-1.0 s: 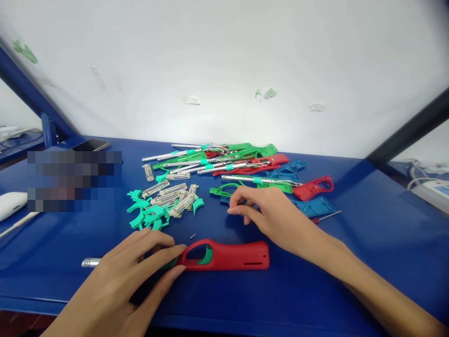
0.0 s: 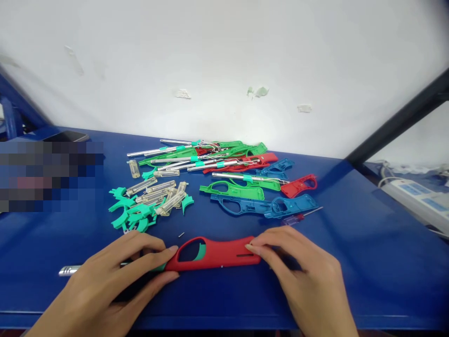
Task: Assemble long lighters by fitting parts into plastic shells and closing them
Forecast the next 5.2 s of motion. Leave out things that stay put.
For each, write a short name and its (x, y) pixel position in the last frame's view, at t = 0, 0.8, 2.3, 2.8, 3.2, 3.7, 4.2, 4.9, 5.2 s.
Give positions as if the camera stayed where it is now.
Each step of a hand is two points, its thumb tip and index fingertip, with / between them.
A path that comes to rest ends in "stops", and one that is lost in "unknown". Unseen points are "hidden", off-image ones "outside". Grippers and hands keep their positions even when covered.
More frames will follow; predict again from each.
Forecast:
small silver screw: hidden hidden (242, 219) (251, 235) (255, 237) (256, 247) (257, 249) hidden hidden
right hand: (262, 238)/(256, 253) (271, 240)/(254, 249) (270, 235)/(244, 218) (263, 233)/(252, 227) (269, 235)/(259, 243) (262, 239)/(262, 253) (262, 242)/(267, 267) (262, 240)/(269, 265) (259, 239)/(273, 266)

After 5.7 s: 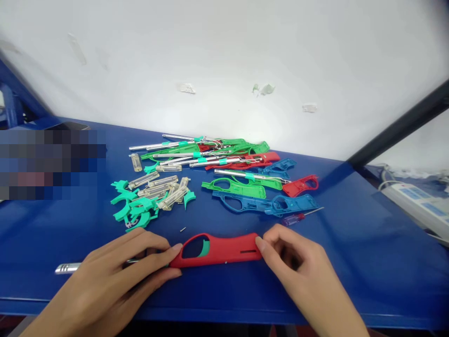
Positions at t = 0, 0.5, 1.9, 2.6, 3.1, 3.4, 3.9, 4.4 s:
small silver screw: hidden (256, 241) hidden (255, 241) (249, 233) stops
screwdriver with clear purple and red handle: (302, 216) (302, 216) (312, 236) (307, 236) (281, 222) (276, 222) (268, 228) (272, 222)
left hand: (182, 260)/(187, 246) (171, 263)/(180, 254) unknown
right hand: (257, 236)/(268, 261) (262, 231)/(271, 258) (314, 230)/(335, 202) (303, 232)/(335, 202) (294, 214)/(289, 210) (296, 206)/(280, 206) (269, 221)/(269, 218) (289, 214)/(283, 204)

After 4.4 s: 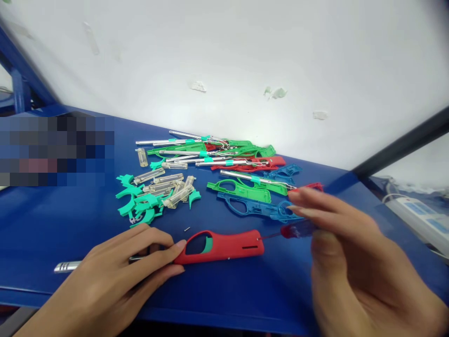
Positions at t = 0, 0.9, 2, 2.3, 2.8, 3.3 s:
left hand: (177, 265)/(184, 255) (177, 264)/(184, 253) (175, 263)/(186, 252) (176, 263)/(185, 253) (178, 261)/(185, 253) (168, 257)/(184, 252)
right hand: (303, 223)/(302, 214) (292, 226)/(314, 214) (290, 231)/(291, 224) (287, 231)/(303, 219) (297, 227)/(304, 209) (298, 229)/(292, 238)

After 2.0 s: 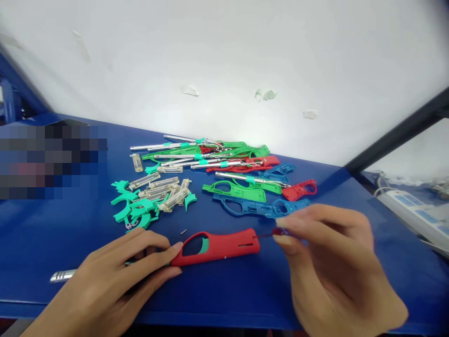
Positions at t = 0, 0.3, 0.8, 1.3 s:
right hand: (281, 227)/(278, 221) (278, 228)/(288, 215) (287, 224)/(290, 206) (288, 225)/(280, 234)

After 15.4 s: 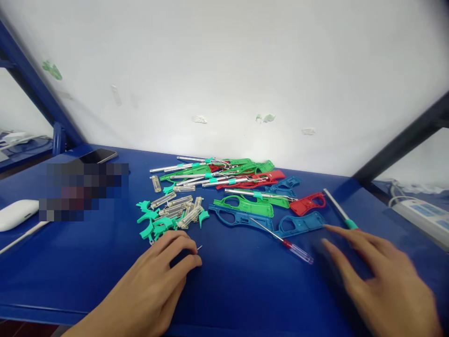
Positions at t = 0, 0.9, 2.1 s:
blue lighter shell half: (301, 225) (294, 216) (235, 265)
left hand: (179, 261)/(204, 268) (175, 263)/(203, 272) (201, 277)/(203, 268)

